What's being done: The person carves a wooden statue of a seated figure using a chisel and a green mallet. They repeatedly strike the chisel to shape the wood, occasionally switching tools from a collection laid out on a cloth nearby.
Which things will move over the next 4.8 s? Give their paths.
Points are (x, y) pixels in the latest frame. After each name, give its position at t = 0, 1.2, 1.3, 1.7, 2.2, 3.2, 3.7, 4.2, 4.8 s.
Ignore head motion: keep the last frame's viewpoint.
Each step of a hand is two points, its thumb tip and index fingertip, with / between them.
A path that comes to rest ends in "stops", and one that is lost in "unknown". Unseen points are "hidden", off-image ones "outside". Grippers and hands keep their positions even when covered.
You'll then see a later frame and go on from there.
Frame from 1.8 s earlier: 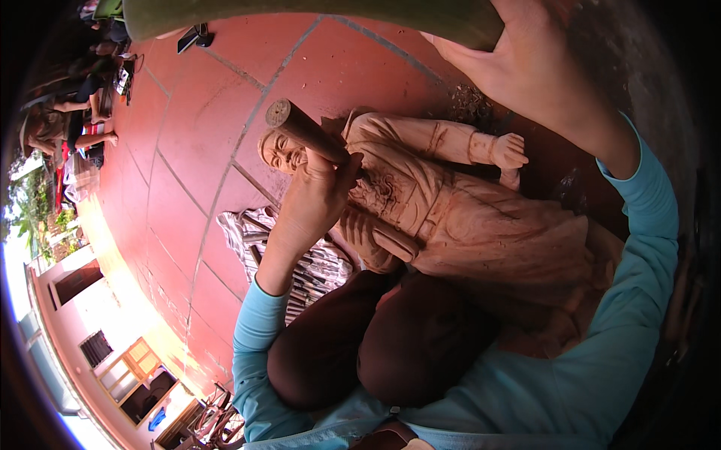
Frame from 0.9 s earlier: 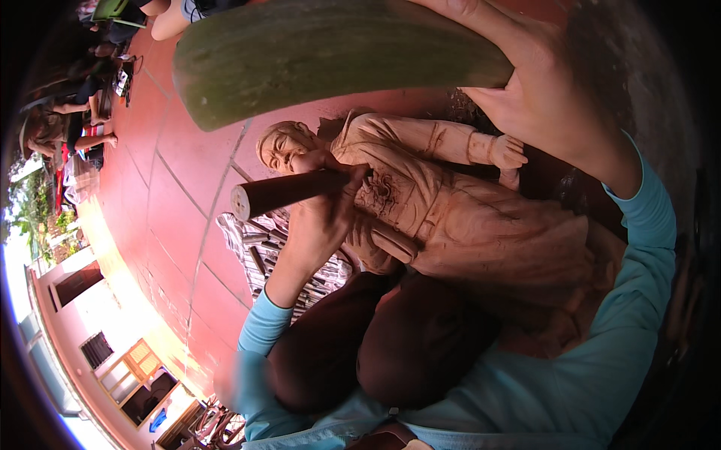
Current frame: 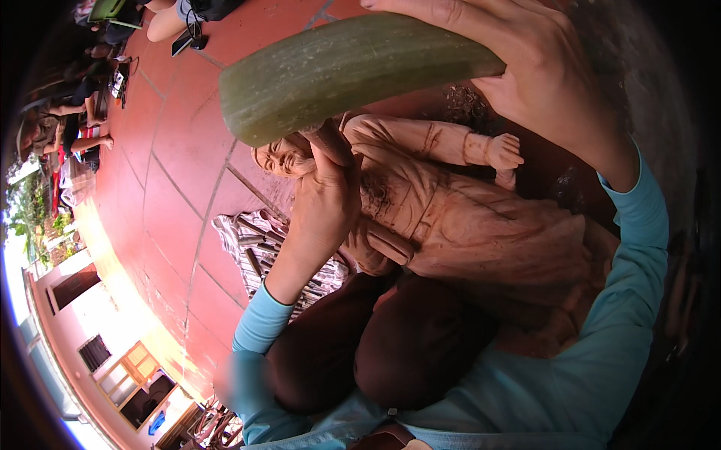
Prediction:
green mallet: (377, 62) (342, 34) (341, 63) (337, 50) (338, 68) (356, 47) (485, 25) (355, 61) (385, 43)
wooden-handled chisel: (329, 143) (295, 164) (295, 165) (294, 160) (300, 160) (300, 147) (305, 110) (284, 136) (298, 171)
left hand: (356, 163)/(338, 130) (340, 173)/(319, 153) (339, 174)/(317, 151) (343, 172)/(314, 141) (339, 172)/(323, 152) (281, 119)/(294, 91) (321, 83)/(323, 53) (221, 105)/(253, 130) (275, 152)/(283, 132)
right hand: (468, 48)/outside (404, 93)/outside (415, 81)/outside (437, 34)/outside (439, 49)/(337, 7) (421, 67)/outside (444, 20)/outside (451, 42)/(375, 2) (392, 67)/outside

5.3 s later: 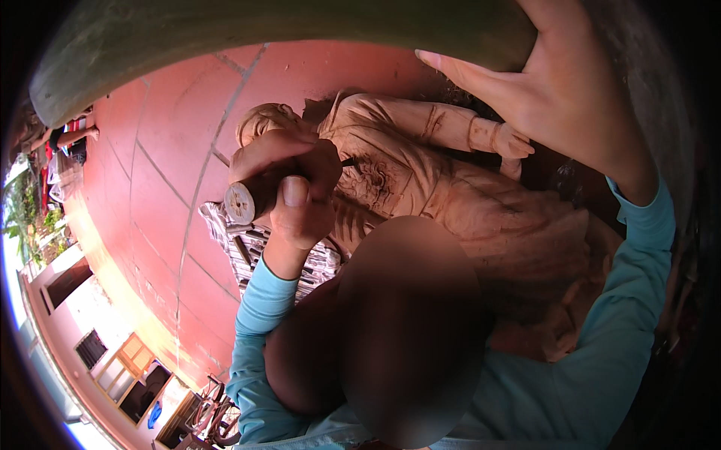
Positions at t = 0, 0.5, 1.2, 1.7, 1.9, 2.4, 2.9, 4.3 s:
green mallet: (327, 18) (360, 64) outside (353, 43) (352, 34) outside (358, 31) (528, 158)
wooden-handled chisel: (282, 186) (326, 144) (280, 152) (289, 133) (259, 145) (277, 120) (277, 126) (284, 284)
left hand: (294, 195)/(305, 132) (276, 116)/(305, 96) (265, 129)/(276, 101) (303, 113)/(314, 86) (204, 110)/(245, 93) (257, 70)/(265, 61) (209, 93)/(212, 86) (302, 284)/(298, 284)
right hand: (418, 79)/outside (440, 82)/outside (423, 4)/outside (445, 43)/outside (448, 73)/outside (443, 1)/outside (450, 30)/outside (524, 199)/(523, 174)

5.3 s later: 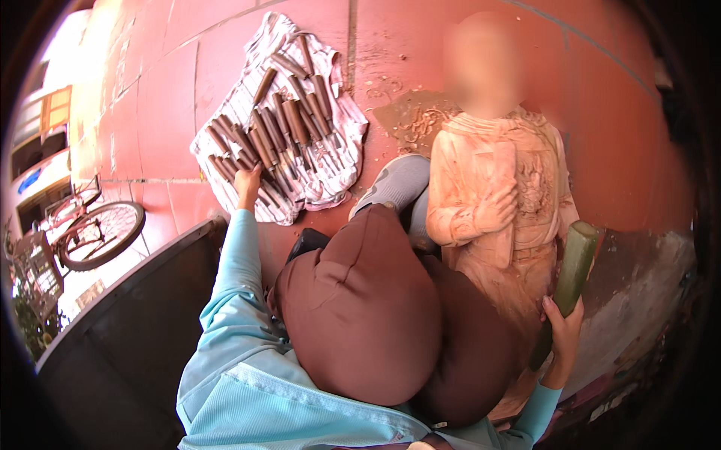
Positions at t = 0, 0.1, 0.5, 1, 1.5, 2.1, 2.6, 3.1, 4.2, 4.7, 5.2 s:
green mallet: (569, 281) (567, 286) (559, 265) (560, 255) (556, 256) (556, 257) (557, 257) (555, 255) (556, 256) (555, 257) (608, 227)
wooden-handled chisel with long thin blade: (255, 175) (253, 175) (214, 147) (597, 104) (564, 103) (568, 108) (564, 107) (556, 97) (557, 99) (551, 96) (594, 115)
left hand: (257, 165)/(254, 176) (260, 164)/(257, 179) (221, 123)/(210, 121) (645, 64)/(626, 65) (617, 57)/(613, 71) (627, 77)/(618, 81) (609, 79)/(600, 89) (603, 48)/(595, 52) (610, 48)/(606, 53) (597, 50)/(587, 49) (630, 71)/(604, 67)
right hand: (548, 296)/(555, 288) (546, 298)/(555, 283) (543, 296)/(555, 273) (546, 292)/(555, 267) (547, 293)/(564, 265) (547, 294)/(564, 265) (549, 293)/(565, 265) (546, 293)/(562, 263) (546, 293)/(563, 263) (546, 294)/(563, 264) (596, 269)/(622, 228)

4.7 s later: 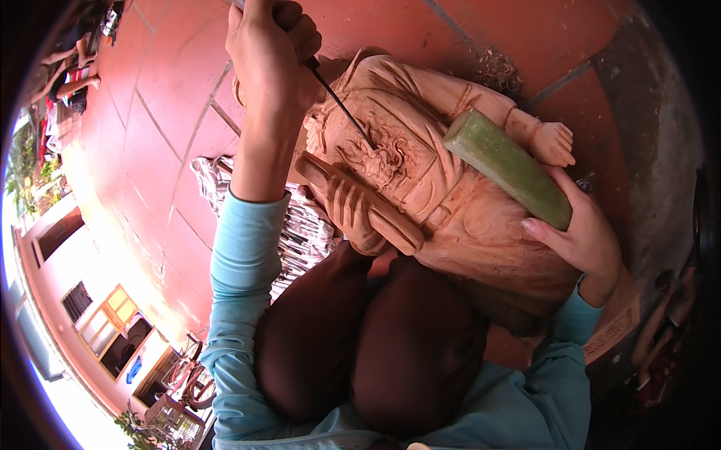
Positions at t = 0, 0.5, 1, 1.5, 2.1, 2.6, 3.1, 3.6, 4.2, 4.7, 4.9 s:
green mallet: (513, 171) (511, 92) (155, 27) hidden hidden hidden hidden hidden hidden (581, 151) (579, 211)
wooden-handled chisel with long thin blade: (309, 61) (251, 87) (239, 76) (237, 82) (264, 67) (244, 77) (262, 57) (266, 38) outside (320, 172) (321, 184)
left hand: outside (189, 23)/(206, 48) (207, 9)/(218, 39) (147, 33)/(194, 7) (221, 2)/outside (165, 27)/(183, 3) outside outside unknown
right hand: (530, 223)/(532, 169) (548, 161)/(531, 70) unknown

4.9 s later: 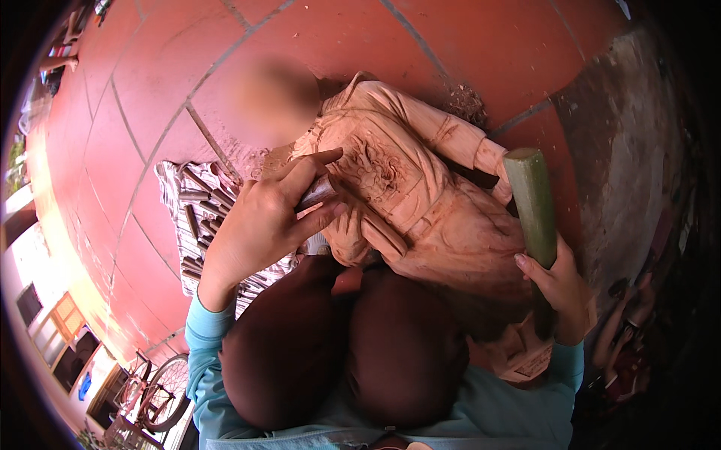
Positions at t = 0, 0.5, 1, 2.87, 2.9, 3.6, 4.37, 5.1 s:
green mallet: (537, 225) (534, 224) (536, 224) (540, 228) (540, 228) (541, 226) (550, 194) (552, 187)
wooden-handled chisel with long thin blade: (317, 193) (371, 279) (220, 249) (243, 272) (243, 272) (245, 272) (226, 271) hidden
left hand: (339, 212)/(334, 160) (368, 289)/(382, 254) (238, 245)/(231, 247) (251, 279)/(240, 276) (251, 279)/(240, 276) (252, 279)/(242, 276) (233, 260)/(210, 258) (266, 258)/(266, 254)
right hand: (520, 258)/(526, 229) (516, 249)/(522, 228) (518, 246)/(525, 224) (520, 244)/(526, 230) (520, 244)/(526, 231) (522, 243)/(528, 230) (532, 223)/(540, 204) (533, 221)/(538, 204)

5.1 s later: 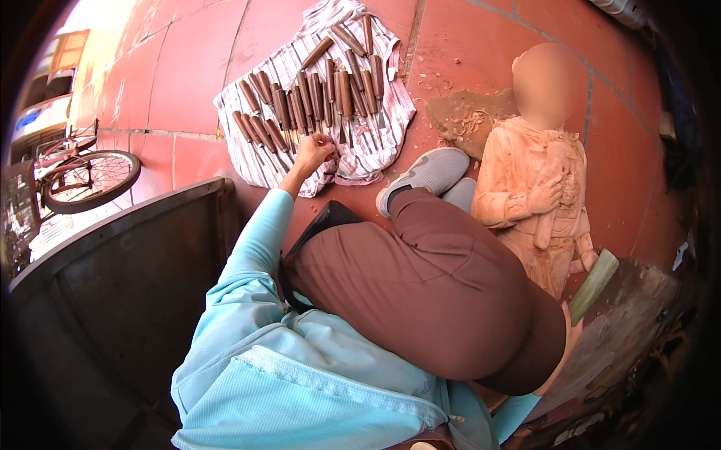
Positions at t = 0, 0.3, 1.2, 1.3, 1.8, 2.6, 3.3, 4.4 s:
left hand: (331, 147)/(332, 144) (337, 148)/(337, 149) (270, 162)/(264, 164) (277, 149)/(267, 146) (278, 132)/(277, 129) (273, 111)/(272, 111) (275, 108)/(269, 111) (276, 127)/(274, 125)

